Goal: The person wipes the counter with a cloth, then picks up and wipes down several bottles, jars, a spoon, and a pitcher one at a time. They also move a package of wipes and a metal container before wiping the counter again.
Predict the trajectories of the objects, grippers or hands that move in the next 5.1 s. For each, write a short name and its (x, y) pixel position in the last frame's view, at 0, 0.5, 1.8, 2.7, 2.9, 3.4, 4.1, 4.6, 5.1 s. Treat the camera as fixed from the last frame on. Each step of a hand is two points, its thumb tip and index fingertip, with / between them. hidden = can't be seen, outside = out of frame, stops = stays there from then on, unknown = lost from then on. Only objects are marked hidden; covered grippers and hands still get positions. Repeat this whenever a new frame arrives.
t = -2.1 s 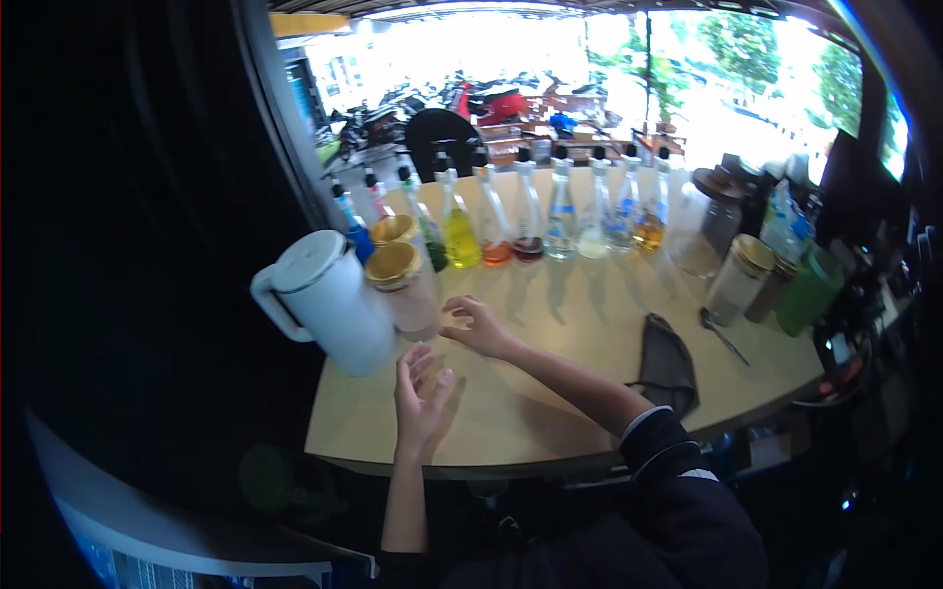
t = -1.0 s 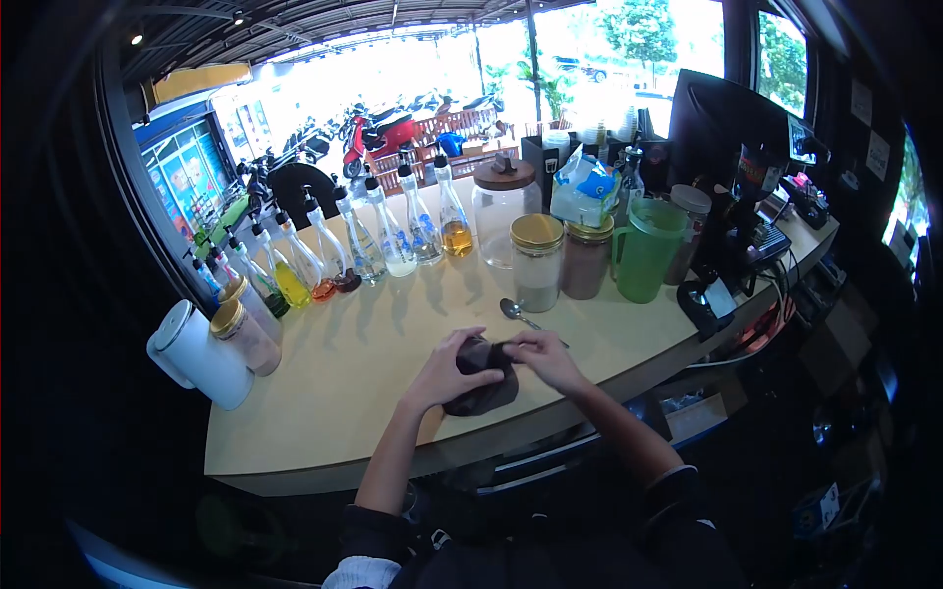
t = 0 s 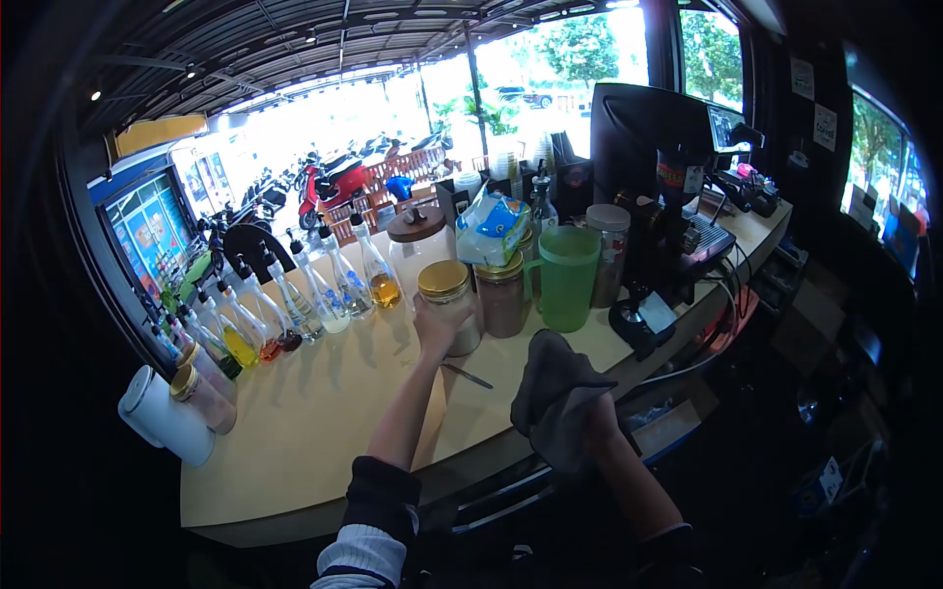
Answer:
dark gray cloth: (560, 398) (509, 340) (431, 410) (374, 397) (379, 386) (375, 419) (354, 442) stops
gold-lidded jar of cream powder: (448, 306) (432, 330) (364, 382) (390, 414) (386, 418) (308, 410) (230, 426) (226, 383) (225, 358)
left hand: (474, 307)/(426, 284) (440, 335)/(400, 301) (401, 395)/(351, 360) (437, 411)/(396, 356) (413, 407)/(361, 361) (340, 418)/(279, 393) (251, 447)/(192, 403) (222, 445)/(205, 421) (248, 468)/(241, 452)
right hand: (580, 360)/(549, 355) (476, 377)/(470, 326) (417, 351)/(395, 351) (370, 379)/(364, 347) (359, 408)/(342, 378) (368, 382)/(348, 385) (316, 426)/(304, 382) (223, 411)/(229, 363) (219, 377)/(235, 346)

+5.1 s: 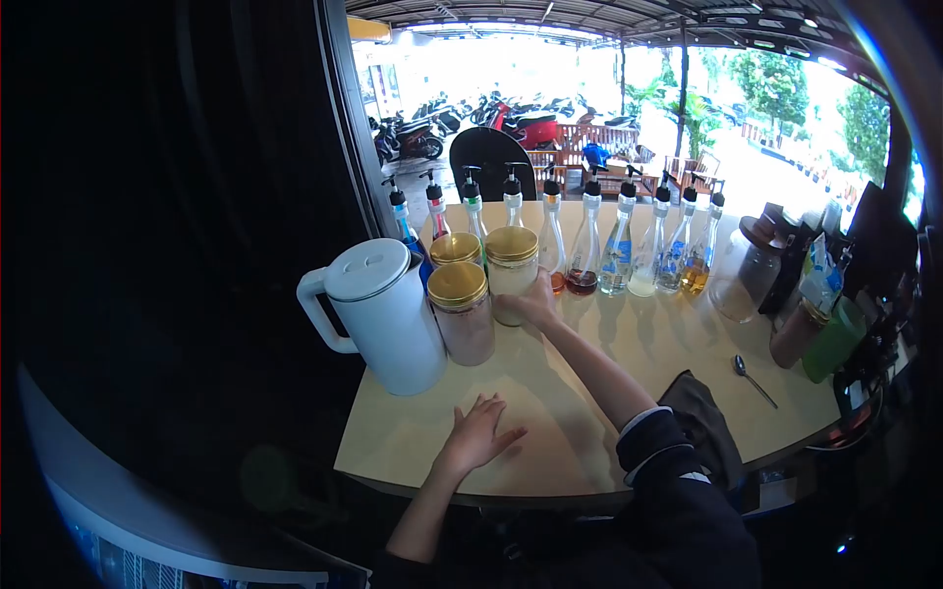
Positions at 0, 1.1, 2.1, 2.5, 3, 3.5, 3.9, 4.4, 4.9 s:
dark gray cloth: (704, 427) (704, 427) (801, 427) (809, 427) (809, 429) (862, 420) (854, 427) (840, 445) (851, 412)
blue pack of wipes: (822, 277) (822, 277) (822, 277) (827, 279) (828, 258) (802, 362) (801, 382) stops
left hand: (524, 427)/(499, 399) (620, 405)/(604, 374) (815, 363)/(806, 352) (838, 312)/(825, 264) (833, 285)/(826, 256) (795, 378)/(801, 349) (796, 397)/(796, 358) (812, 340)/(792, 299) (815, 351)/(802, 301)
right hand: (499, 294)/(528, 263) (658, 393)/(665, 380) (799, 409)/(786, 407) (819, 402)/(806, 396) (822, 408)/(809, 402) (877, 403)/(869, 392) (870, 409)/(863, 396) (856, 433)/(850, 421) (859, 406)/(852, 389)

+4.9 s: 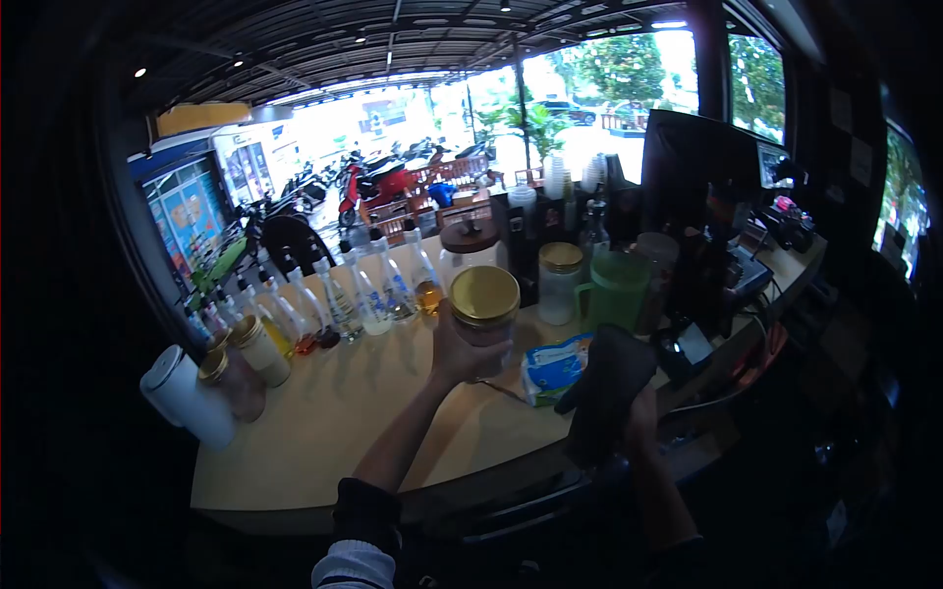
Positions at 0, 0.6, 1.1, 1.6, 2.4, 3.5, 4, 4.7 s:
dark gray cloth: (606, 392) (390, 446) (338, 426) (378, 436) (343, 416) (418, 425) stops
gold-lidded jar of brown powder: (483, 315) (343, 406) (278, 380) (302, 400) (314, 391) (257, 379) stops
left hand: (506, 339)/(465, 294) (367, 419)/(323, 370) (306, 398)/(277, 365) (331, 409)/(302, 381) (329, 410)/(298, 376) (277, 454)/(264, 430) (277, 455)/(264, 431) (312, 424)/(312, 401)
right hand: (617, 381)/(600, 362) (317, 369)/(326, 364) (320, 386)/(317, 369) (364, 373)/(336, 379) (332, 425)/(325, 419) (257, 407)/(272, 367) (256, 408)/(272, 368) (361, 405)/(364, 406)

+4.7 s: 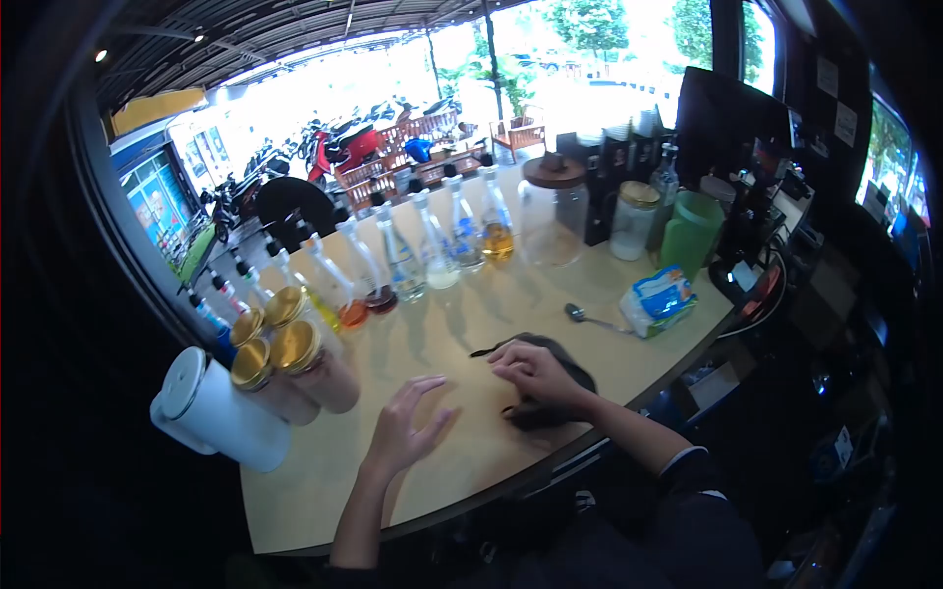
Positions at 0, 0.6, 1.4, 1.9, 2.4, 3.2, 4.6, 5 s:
dark gray cloth: (550, 380) (550, 380) (550, 380) (545, 396) (397, 417) (435, 441) (455, 428) (468, 423)
gold-lidded jar of white powder: (634, 221) (634, 217) (554, 249) (422, 414) (423, 440) (408, 425) (423, 428) (405, 416)
left hand: (449, 406)/(441, 376) (653, 224)/(615, 195) (596, 256)/(543, 217) (454, 423)/(393, 384) (457, 438)/(400, 393) (448, 439)/(388, 398) (465, 449)/(397, 390) (445, 433)/(370, 392)
right hand: (499, 366)/(497, 367) (700, 316)/(702, 309) (646, 349)/(646, 340) (546, 353)/(548, 350) (397, 453)/(370, 423) (417, 418)/(407, 386) (431, 406)/(404, 375) (457, 377)/(430, 372)

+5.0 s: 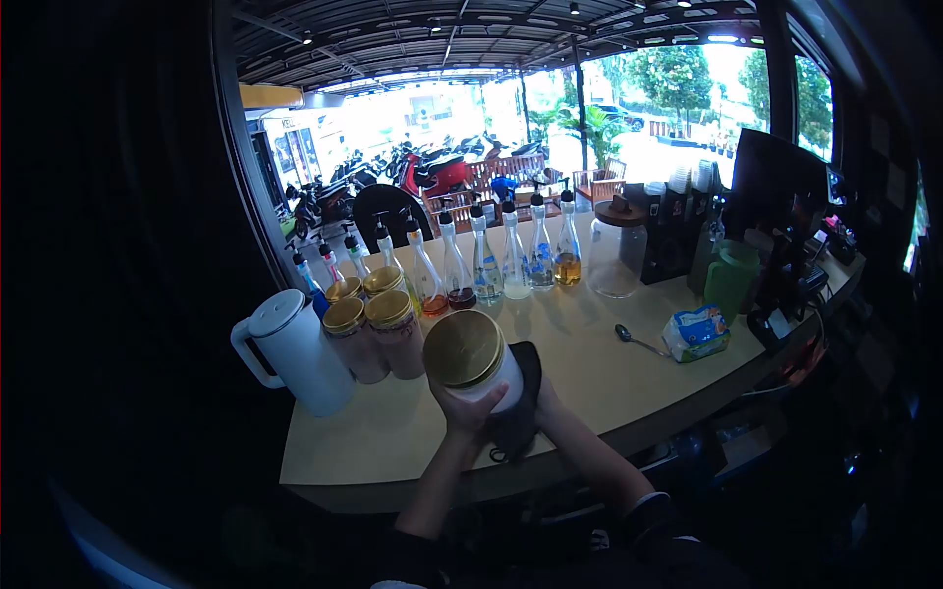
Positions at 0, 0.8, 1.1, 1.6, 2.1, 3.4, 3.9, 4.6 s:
dark gray cloth: (519, 401) (573, 392) stops
gold-lidded jar of white powder: (474, 365) (449, 364) (467, 371) (470, 309) (433, 300) stops
glass bottle with pour spout: (707, 250) (707, 250) (707, 250) (707, 250) (707, 250) (707, 250) (707, 243) (693, 234)
left hand: (504, 382)/(452, 341) (477, 378)/(419, 331) (491, 384)/(438, 335) (472, 397)/(461, 379) unknown
right hand: (520, 352)/(498, 348) (536, 376)/(542, 323) (479, 415)/(484, 348) (463, 336)/(488, 293) (426, 321)/(449, 289) (669, 315)/(670, 312) (738, 329)/(739, 319) (719, 324)/(721, 316)

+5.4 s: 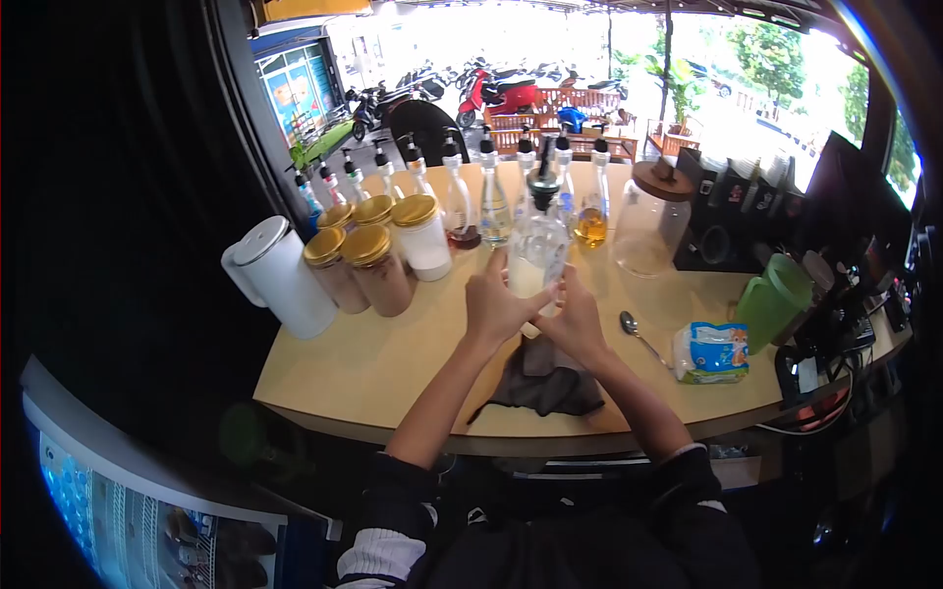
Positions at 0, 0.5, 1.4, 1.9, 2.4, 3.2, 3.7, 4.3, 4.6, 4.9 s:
dark gray cloth: (542, 381) (542, 381) (542, 381) (542, 381) (555, 366) (513, 370) (504, 294) (465, 373) (358, 380) (440, 409)
glass bottle with pour spout: (536, 253) (421, 257) (408, 252) stops
left hand: (556, 285)/(521, 245) (438, 357)/(416, 331) (442, 361)/(416, 330) (448, 348)/(436, 328) (555, 328)/(557, 316) (430, 362)/(440, 342) (434, 359)/(435, 339) (333, 370)/(328, 355) (322, 385)/(314, 369) (375, 373)/(368, 356)
right hand: (525, 305)/(552, 262) (422, 289)/(435, 249) (413, 287)/(427, 237) (512, 300)/(509, 284) (584, 321)/(590, 316) (561, 377)/(549, 364) (474, 301)/(476, 276) (445, 382)/(441, 349) (341, 402)/(335, 375) (415, 435)/(399, 401)

